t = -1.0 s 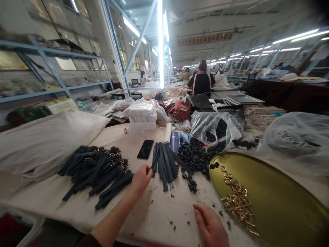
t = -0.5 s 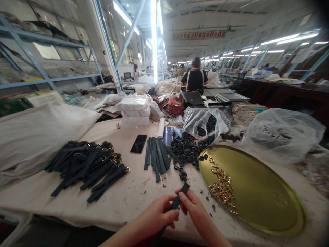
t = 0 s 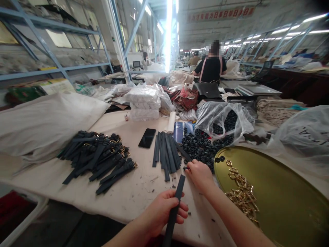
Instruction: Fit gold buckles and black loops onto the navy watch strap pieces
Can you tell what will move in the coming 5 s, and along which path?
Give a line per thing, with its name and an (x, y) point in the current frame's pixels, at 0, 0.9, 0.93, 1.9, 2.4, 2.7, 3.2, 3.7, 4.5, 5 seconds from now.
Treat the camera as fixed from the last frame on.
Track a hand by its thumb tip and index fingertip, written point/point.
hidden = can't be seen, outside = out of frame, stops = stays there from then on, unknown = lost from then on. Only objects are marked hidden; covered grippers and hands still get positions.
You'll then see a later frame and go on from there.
navy watch strap piece: (175, 209) (189, 224) (190, 225) (195, 203) (190, 204) (195, 214) (190, 209) (193, 227) (201, 227) (203, 224)
gold buckle: hidden hidden hidden hidden (198, 205) (198, 209) (197, 215) (200, 222) (194, 225) (195, 223)
black strap loop: (186, 168) (200, 221) (199, 222) (192, 212) (188, 207) hidden hidden hidden hidden hidden
left hand: (181, 203)/(184, 197) (183, 227)/(185, 240) (185, 228)/(187, 241) (200, 206)/(197, 210) (201, 210)/(197, 212) (201, 221)/(197, 223) (196, 215)/(194, 220) (198, 229)/(195, 239) (200, 233)/(194, 239) (203, 233)/(198, 238)
right hand: (188, 169)/(188, 171) (201, 217)/(198, 215) (201, 219)/(198, 216) (229, 177)/(226, 179) (200, 214)/(200, 218) (203, 212)/(198, 210) (200, 219)/(199, 214) (205, 225)/(202, 218) (202, 228)/(199, 232) (205, 222)/(203, 231)

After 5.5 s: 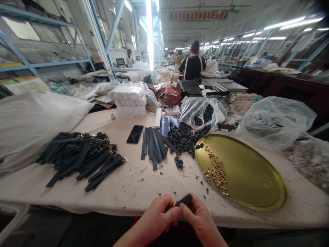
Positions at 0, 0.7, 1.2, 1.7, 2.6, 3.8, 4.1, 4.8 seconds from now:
navy watch strap piece: (181, 202) (174, 180) (169, 180) (166, 184) (163, 177) (170, 192) (168, 192) (169, 202)
gold buckle: (175, 202) (168, 180) hidden hidden hidden hidden (169, 194) (176, 197)
left hand: (181, 208)/(175, 212) (173, 185)/(172, 182) (169, 184)/(170, 186) (167, 188)/(166, 190) (164, 179)/(163, 182) (172, 191)/(171, 200) (170, 195)/(173, 185) (170, 202)/(168, 200)
right hand: (178, 203)/(182, 208) (175, 179)/(175, 185) (180, 154)/(178, 155) (180, 152)/(179, 154) (185, 155)/(178, 155) (175, 184)/(176, 185) (175, 185)/(174, 187) (175, 202)/(173, 204)

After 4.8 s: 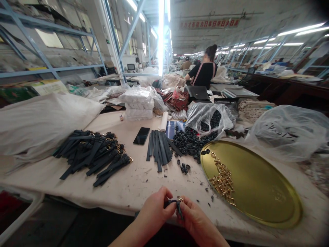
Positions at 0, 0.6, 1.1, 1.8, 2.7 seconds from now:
navy watch strap piece: (173, 204) (179, 207) (176, 216) (182, 212) (181, 219)
gold buckle: (180, 200) (192, 206) (187, 214) (192, 213) (192, 220)
left hand: (174, 204)/(172, 202) (180, 216)/(181, 208) (177, 214)/(176, 213) (179, 217)/(182, 215) (179, 222)/(175, 240)
right hand: (179, 204)/(177, 206) (183, 203)/(182, 205) (181, 211)/(181, 217) (182, 211)/(181, 213) (185, 219)/(183, 220)

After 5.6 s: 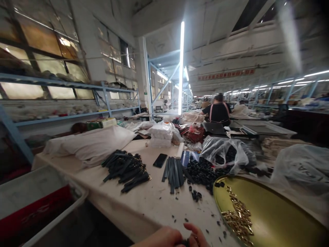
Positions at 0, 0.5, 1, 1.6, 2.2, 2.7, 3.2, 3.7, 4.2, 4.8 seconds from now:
navy watch strap piece: (185, 242) (136, 187) (145, 184) stops
navy watch strap piece: hidden hidden (168, 163) (180, 210) (191, 211) (196, 205) (194, 203) (191, 194) (186, 199) (188, 201)
gold buckle: hidden (152, 176) (154, 178) (157, 180) stops
gold buckle: hidden hidden hidden hidden hidden hidden hidden (198, 191) (192, 196) (185, 202)
black strap loop: hidden hidden hidden (198, 192) (193, 210) (193, 206) hidden hidden hidden hidden
left hand: (182, 246)/outside (156, 178)/(158, 175) (165, 167)/(163, 168) (184, 202)/(184, 193) (191, 212)/(188, 214) (191, 203)/(193, 205) (193, 206)/(192, 212) (190, 197)/(191, 204) (182, 203)/(181, 210) (186, 207)/(185, 208)

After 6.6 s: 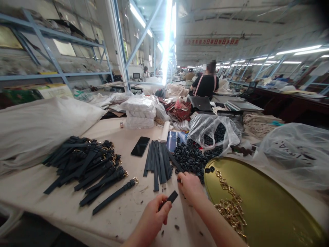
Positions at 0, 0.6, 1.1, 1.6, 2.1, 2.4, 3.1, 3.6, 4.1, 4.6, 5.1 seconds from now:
navy watch strap piece: (170, 200) (168, 215) (170, 232) (170, 236) (171, 235) (174, 246) outside (172, 238) (138, 205) (132, 205) (126, 206)
navy watch strap piece: hidden hidden hidden hidden hidden hidden hidden hidden hidden (158, 181) (169, 198)
gold buckle: hidden hidden (170, 220) (176, 225) (188, 223) hidden hidden hidden (156, 201) (150, 191) (144, 182)
black strap loop: hidden hidden hidden hidden hidden (175, 237) outside (158, 221) (148, 201) (142, 194) (137, 187)
black strap loop: (179, 178) (176, 203) (177, 219) hidden hidden hidden hidden hidden (152, 201) (146, 192) (140, 185)
left hand: (170, 203)/(170, 208) (169, 212)/(169, 220) (170, 225)/(170, 216) (175, 232)/(167, 229) (173, 239)/(177, 231) (176, 246)/(177, 235) outside (169, 240)/outside (144, 206)/(142, 210) (159, 181)/(160, 182) (175, 202)/(173, 199)
right hand: (182, 180)/(180, 181) (177, 197)/(178, 208) (185, 215)/(179, 223) (177, 231)/(173, 234) (178, 222)/(180, 215) (178, 226)/(179, 231) outside (173, 231)/(172, 238) (160, 208)/(159, 199) (196, 192)/(192, 188) (197, 196)/(196, 193)

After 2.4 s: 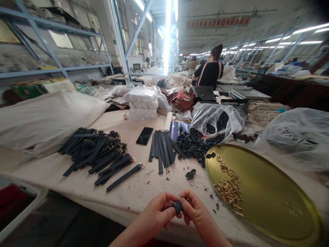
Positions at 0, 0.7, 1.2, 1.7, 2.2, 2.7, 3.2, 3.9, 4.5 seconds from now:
navy watch strap piece: (176, 207) (182, 218) (175, 203) (145, 181) (140, 182) (135, 182) stops
navy watch strap piece: hidden hidden hidden hidden (162, 165) (172, 178) (197, 189) (192, 194) (189, 196)
gold buckle: hidden hidden hidden (161, 181) (155, 173) (149, 166) stops
black strap loop: (178, 207) (177, 218) (163, 196) (153, 182) (148, 176) (142, 170) stops
black strap loop: hidden hidden hidden (157, 181) (151, 174) (146, 168) stops
black strap loop: hidden hidden hidden hidden hidden (198, 172) (204, 187) hidden hidden
left hand: (179, 210)/(180, 204) (175, 221)/(174, 228) (173, 208)/(171, 220) (150, 184)/(148, 188) (163, 165)/(164, 165) (177, 181)/(176, 179) (189, 191)/(187, 199) (188, 201)/(190, 196) (187, 203)/(185, 206)
right hand: (180, 197)/(181, 202) (182, 215)/(183, 221) (176, 202)/(175, 208) (164, 186)/(163, 178) (196, 173)/(193, 171) (197, 176)/(197, 174) (207, 189)/(204, 183) (199, 195)/(194, 197) (225, 188)/(225, 189)

